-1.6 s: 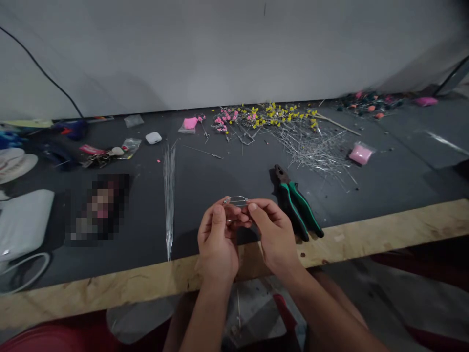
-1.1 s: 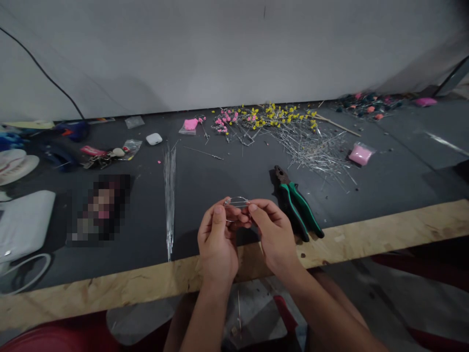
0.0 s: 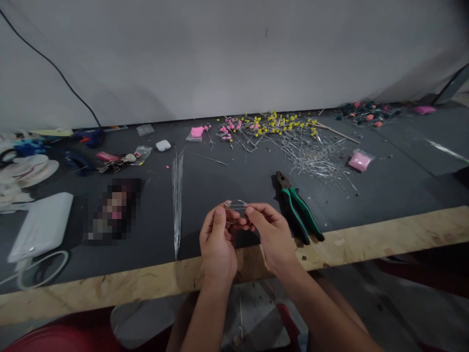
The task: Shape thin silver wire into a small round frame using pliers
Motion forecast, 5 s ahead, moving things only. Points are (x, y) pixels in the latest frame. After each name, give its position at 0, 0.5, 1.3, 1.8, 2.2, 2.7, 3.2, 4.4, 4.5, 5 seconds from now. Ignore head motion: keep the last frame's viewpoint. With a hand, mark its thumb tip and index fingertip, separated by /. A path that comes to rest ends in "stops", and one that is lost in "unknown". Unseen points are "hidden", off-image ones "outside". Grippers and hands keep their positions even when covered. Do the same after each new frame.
small silver wire frame: (237, 205) (239, 203) (238, 199) (242, 198) (247, 189) (252, 176) (237, 185) (245, 187) stops
left hand: (222, 208)/(229, 204) (225, 203)/(230, 201) (224, 198)/(229, 198) (230, 199)/(235, 198) (234, 189)/(240, 190) (243, 176)/(245, 176) (228, 185)/(228, 186) (234, 189)/(236, 189) stops
right hand: (247, 209)/(246, 209) (248, 208)/(247, 207) (254, 207)/(254, 198) (252, 200)/(249, 201) (255, 191)/(253, 193) (259, 180)/(256, 181) (247, 187)/(246, 185) (253, 189)/(252, 191) stops

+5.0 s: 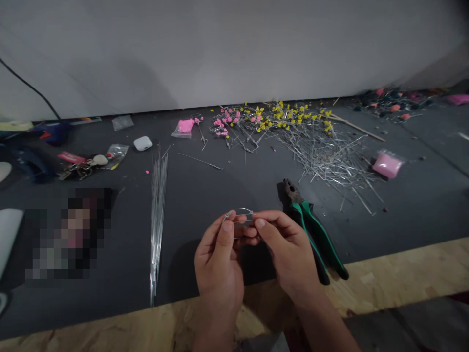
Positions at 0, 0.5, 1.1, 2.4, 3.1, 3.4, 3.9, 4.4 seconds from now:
right hand: (256, 219)/(253, 218) (256, 219)/(255, 219) (260, 219)/(258, 218) (260, 215)/(259, 215) (263, 216)/(261, 218) stops

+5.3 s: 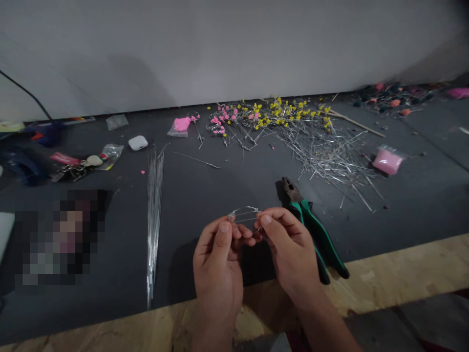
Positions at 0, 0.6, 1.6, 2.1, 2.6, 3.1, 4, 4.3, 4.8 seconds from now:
small silver wire frame: (245, 214) (245, 214) (241, 219) (245, 234) (256, 238) (264, 266) (255, 261) (255, 254) (263, 255)
left hand: (228, 221)/(232, 220) (230, 223)/(233, 221) (228, 223)/(229, 225) (234, 227)/(233, 235) (245, 238)/(245, 237) (259, 265)/(256, 262) (246, 265)/(244, 260) (247, 255)/(244, 251) (252, 266)/(249, 261)
right hand: (262, 217)/(260, 220) (262, 216)/(260, 221) (258, 220)/(257, 226) (263, 236)/(264, 246) (268, 248)/(264, 246) (267, 271)/(274, 277) (258, 264)/(260, 255) (261, 260)/(263, 253) (274, 261)/(274, 252)

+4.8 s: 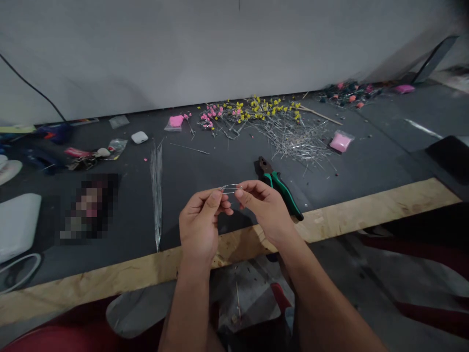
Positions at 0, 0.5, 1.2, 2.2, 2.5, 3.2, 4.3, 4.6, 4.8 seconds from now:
small silver wire frame: (229, 190) (230, 189) (226, 192) (228, 199) (235, 211) (238, 213) (234, 198) stops
left hand: (221, 192)/(220, 194) (220, 192)/(221, 193) (216, 193)/(216, 196) (222, 195)/(221, 199) (230, 206)/(230, 210) (233, 206)/(231, 213) (229, 198)/(232, 196) stops
right hand: (236, 192)/(238, 191) (236, 192)/(236, 191) (232, 195)/(233, 197) (234, 208)/(236, 205) (241, 221)/(242, 222) (239, 226)/(245, 222) (237, 200)/(238, 201) (238, 201)/(237, 199) (237, 204)/(237, 206)

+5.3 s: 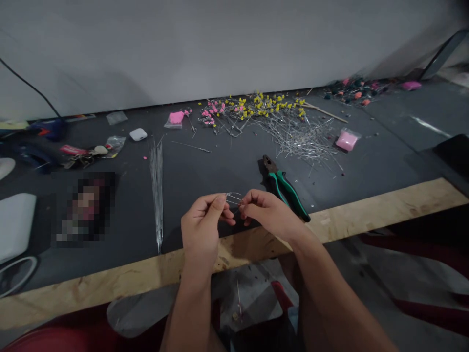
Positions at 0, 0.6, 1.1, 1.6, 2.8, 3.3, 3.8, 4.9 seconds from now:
small silver wire frame: (234, 199) (232, 206) (229, 207) (230, 207) (233, 199) (235, 199) (230, 198) (224, 194)
left hand: (225, 197)/(226, 199) (226, 201)/(225, 204) (223, 200)/(220, 206) (223, 201)/(222, 205) (230, 197)/(229, 199) (231, 195)/(231, 198) (224, 195)/(224, 200) (217, 195)/(218, 197)
right hand: (241, 210)/(243, 211) (241, 217)/(240, 219) (239, 214)/(238, 214) (238, 214)/(238, 214) (238, 203)/(239, 208) (240, 202)/(241, 208) (235, 202)/(238, 209) (230, 197)/(231, 195)

